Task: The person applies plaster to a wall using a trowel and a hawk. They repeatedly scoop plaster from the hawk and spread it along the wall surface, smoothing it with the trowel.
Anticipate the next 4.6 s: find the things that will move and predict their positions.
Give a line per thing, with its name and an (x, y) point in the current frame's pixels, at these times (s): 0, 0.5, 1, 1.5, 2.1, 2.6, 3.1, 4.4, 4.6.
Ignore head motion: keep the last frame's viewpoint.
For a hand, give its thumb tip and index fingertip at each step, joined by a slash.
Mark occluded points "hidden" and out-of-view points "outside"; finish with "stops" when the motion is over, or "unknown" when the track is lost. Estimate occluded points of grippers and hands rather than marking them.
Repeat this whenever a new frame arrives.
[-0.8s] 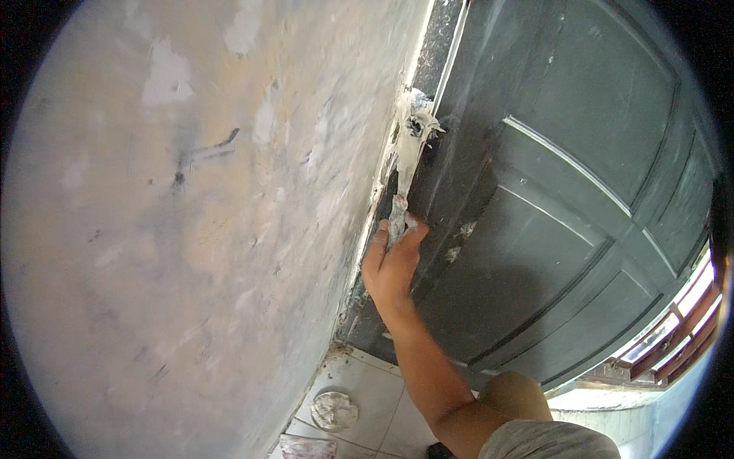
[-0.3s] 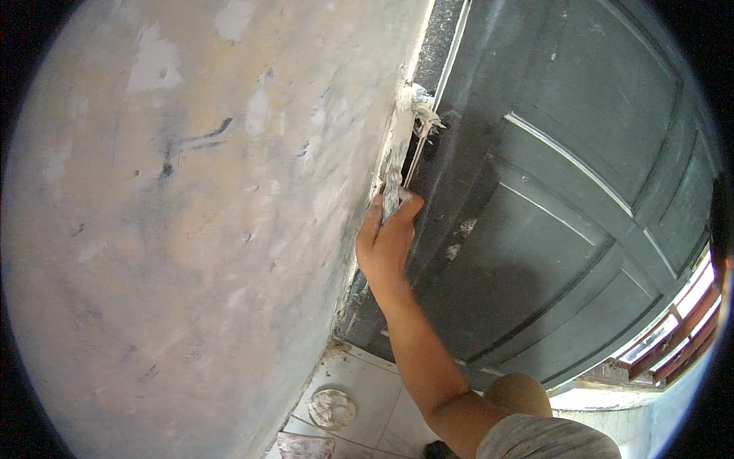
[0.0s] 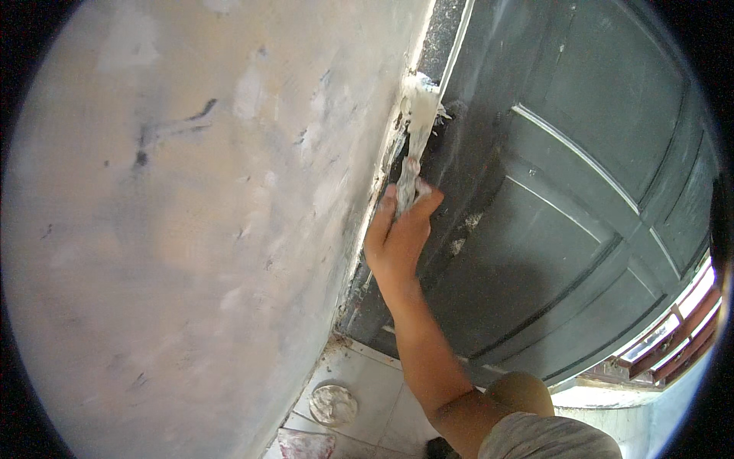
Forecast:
plaster-covered putty knife: (414, 153) (447, 171) (423, 171) (406, 173) (425, 172) (407, 172) (406, 187) (442, 176) (429, 178)
right hand: (388, 192)/(411, 182) (400, 212)/(423, 202) (401, 213)/(423, 203) (390, 212)/(409, 205) (396, 212)/(422, 200) (388, 212)/(410, 196) (382, 226)/(409, 212) (444, 220)/(457, 211) (440, 216)/(451, 210)

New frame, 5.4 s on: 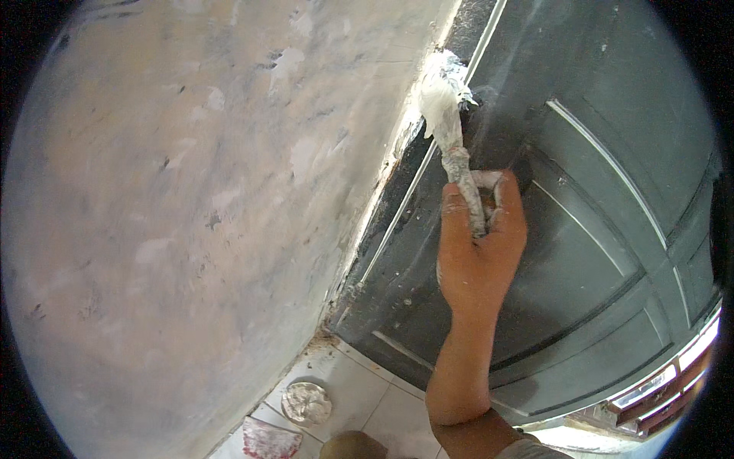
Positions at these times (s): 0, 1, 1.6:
plaster-covered putty knife: (453, 149) (342, 395) (334, 405)
right hand: (456, 191)/(469, 193) (350, 399)/(355, 385) (342, 406)/(347, 404)

